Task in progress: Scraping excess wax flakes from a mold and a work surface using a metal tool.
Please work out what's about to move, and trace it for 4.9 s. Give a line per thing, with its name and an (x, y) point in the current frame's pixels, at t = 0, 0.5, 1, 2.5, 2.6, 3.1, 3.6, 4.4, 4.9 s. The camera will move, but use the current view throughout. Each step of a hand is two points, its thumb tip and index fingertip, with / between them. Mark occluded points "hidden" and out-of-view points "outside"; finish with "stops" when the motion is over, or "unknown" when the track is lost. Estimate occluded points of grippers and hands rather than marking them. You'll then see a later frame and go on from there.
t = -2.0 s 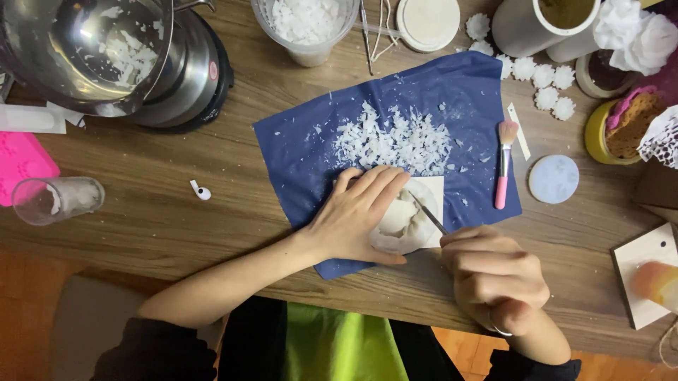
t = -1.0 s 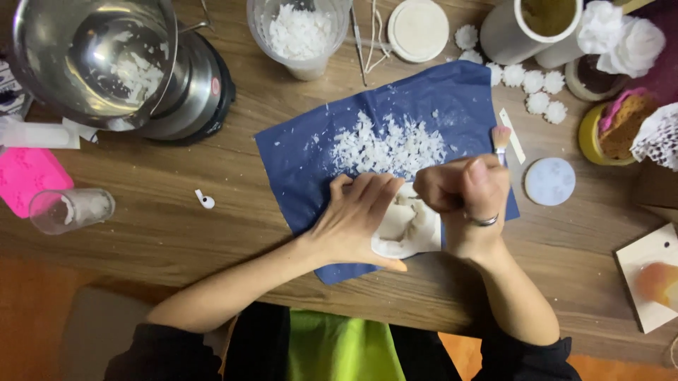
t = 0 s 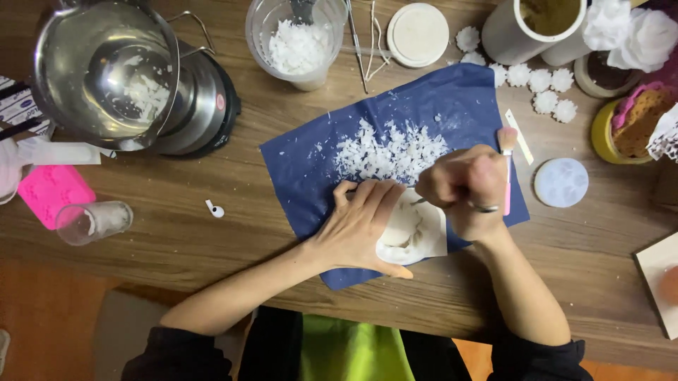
thin metal scraping tool: (423, 200) (421, 202) (420, 205) (422, 179) (430, 175) (445, 225) (426, 227) (413, 210) (412, 184)
right hand: (488, 159)/(460, 209) (394, 131)/(387, 194) (523, 189)/(466, 213) (483, 89)/(474, 125) (486, 89)/(479, 118) (538, 285)/(520, 283) (516, 326)/(464, 294) (495, 246)/(472, 255) (508, 130)/(474, 165)

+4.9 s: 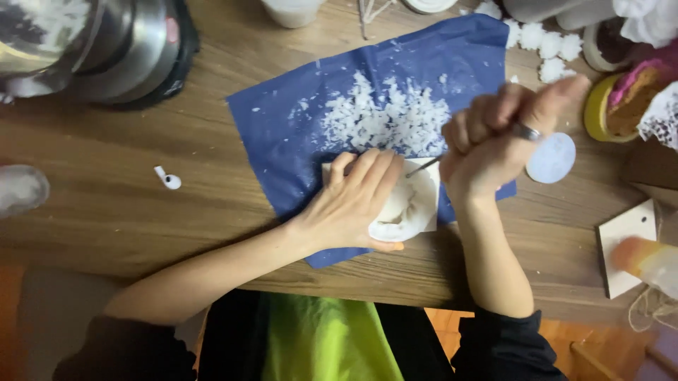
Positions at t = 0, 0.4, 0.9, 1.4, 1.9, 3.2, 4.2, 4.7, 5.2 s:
thin metal scraping tool: (433, 161) (444, 150) (523, 141) (539, 156) (575, 167) (498, 209) (484, 179) (474, 193) (450, 195)
left hand: (404, 247)/(398, 160) (406, 250)/(396, 159) (415, 257)/(402, 162) (413, 222)/(397, 155) (410, 231)/(391, 177) (397, 254)/(396, 202) (393, 248)/(419, 178) (389, 254)/(409, 153) (413, 243)/(413, 153)
right hand: (576, 105)/(507, 142) (562, 43)/(511, 96) outside/(591, 125) outside/(591, 139) outside/(626, 158) (677, 262)/(554, 262) (628, 220)/(638, 220) (622, 246)/(521, 245) (579, 292)/(486, 263)

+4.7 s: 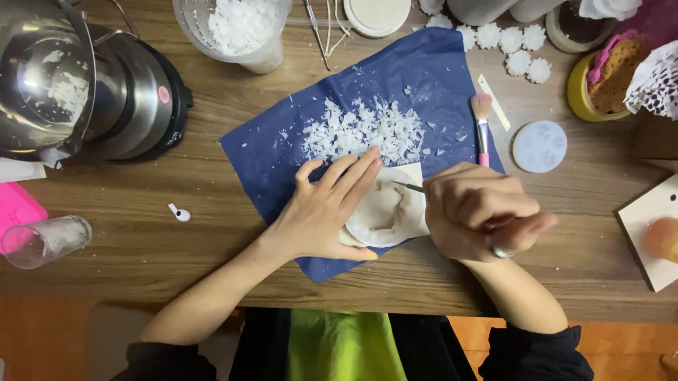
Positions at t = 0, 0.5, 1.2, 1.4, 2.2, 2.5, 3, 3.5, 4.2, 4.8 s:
thin metal scraping tool: (418, 189) (396, 194) (391, 189) (395, 171) (418, 217) (404, 208) (384, 218) (398, 178) (431, 177) (400, 211)
left hand: (379, 261)/(377, 162) (401, 248)/(384, 161) (397, 257)/(387, 167) (398, 254)/(382, 165) (401, 258)/(386, 162) (400, 256)/(386, 160) (386, 226)/(383, 166) (397, 255)/(382, 169) stops
right hand: (553, 220)/(477, 233) (509, 270)/(448, 255) (503, 224)/(448, 228) (517, 130)/(468, 169) (471, 292)/(459, 295) (491, 302)/(446, 280) (432, 335)/(414, 292) (479, 150)/(474, 160) (560, 153)/(489, 181) (470, 323)/(426, 282)

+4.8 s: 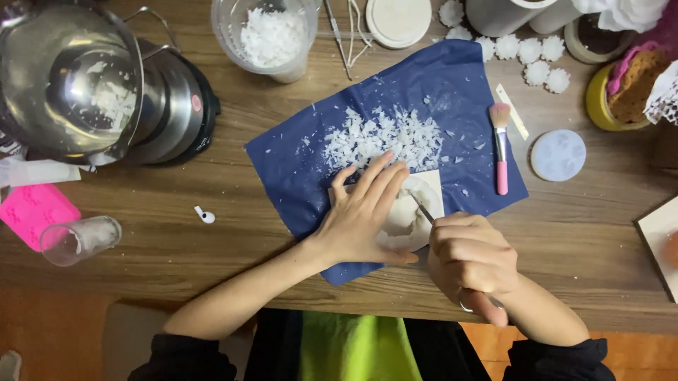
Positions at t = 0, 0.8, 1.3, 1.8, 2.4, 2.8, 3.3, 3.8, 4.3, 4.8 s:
thin metal scraping tool: (428, 216) (424, 183) (439, 167) (457, 201) (436, 202) (439, 203) (450, 202) (443, 200) (433, 197) (440, 183)
white wax-coated ring mold: (404, 214) (402, 218) (404, 214) (405, 215) (403, 215) (400, 216) (393, 199) (397, 205) (326, 175) (359, 193)
left hand: (417, 256)/(407, 171) (417, 259)/(404, 176) (420, 263)/(405, 174) (411, 258)/(402, 190) (405, 267)/(405, 203) (411, 259)/(405, 198) (410, 235)/(389, 176) (409, 239)/(395, 183) (366, 233)/(295, 140) (386, 249)/(336, 164)
right hand: (502, 325)/(452, 285) (510, 137)/(462, 175) (529, 73)/(486, 125) (584, 210)/(509, 227) (504, 203)/(475, 231) (521, 227)/(483, 242) (533, 254)/(491, 258) (537, 238)/(491, 247) (533, 157)/(499, 196) (541, 168)/(497, 196)

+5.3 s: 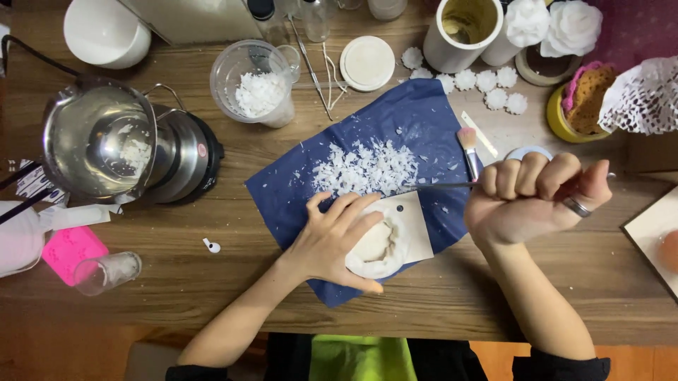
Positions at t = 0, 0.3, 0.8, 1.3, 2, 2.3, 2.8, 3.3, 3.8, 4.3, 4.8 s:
thin metal scraping tool: (464, 185) (440, 177) (440, 172) (433, 199) (409, 226) (392, 226) (377, 219) (379, 226) (374, 219) (385, 199) (405, 174)
white wax-coated ring mold: (372, 242) (371, 245) (373, 243) (375, 241) (383, 235) (386, 235) (386, 231) (387, 228) (390, 230) stops
left hand: (385, 294)/(378, 217) (393, 264)/(391, 195) (384, 231)/(379, 182) (380, 289)/(388, 209) (396, 287)/(381, 193) (401, 278)/(383, 195) (403, 272)/(381, 193) (405, 272)/(379, 195) (405, 270)/(385, 191) (400, 272)/(378, 196) (407, 275)/(385, 191)
right hand: (598, 168)/(542, 198) (549, 146)/(511, 182) (534, 132)/(508, 173) (559, 180)/(510, 206) (521, 284)/(464, 270) (488, 293)/(439, 276) (431, 250)/(428, 269) (437, 276)/(428, 280) (441, 246)/(430, 260) (453, 154)/(434, 190) (457, 94)/(457, 138)

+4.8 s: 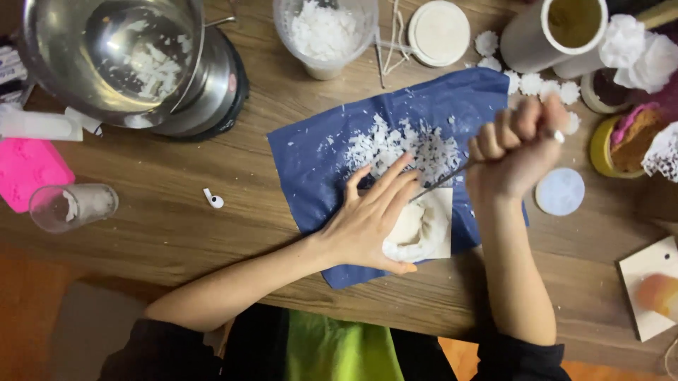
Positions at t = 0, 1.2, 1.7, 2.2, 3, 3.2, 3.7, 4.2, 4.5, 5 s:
thin metal scraping tool: (458, 171) (422, 216) (442, 183) (497, 151) (542, 183) (523, 179) (510, 167) (513, 163) stops
left hand: (416, 271)/(416, 181) (419, 265)/(413, 190) (413, 272)/(406, 186) (413, 261)/(403, 205) (419, 234)/(418, 200) (422, 237)/(426, 200) (422, 223)/(428, 186) (416, 216)/(437, 182) (414, 200)/(419, 169) (416, 207)/(429, 166)
right hand: (556, 101)/(529, 148) (492, 294)/(448, 282) (546, 121)/(508, 172) (599, 94)/(570, 137) outside/(621, 205) (658, 161)/(597, 194) (632, 141)/(582, 176) (634, 138)/(586, 165) (639, 138)/(587, 172) (635, 143)/(583, 177)

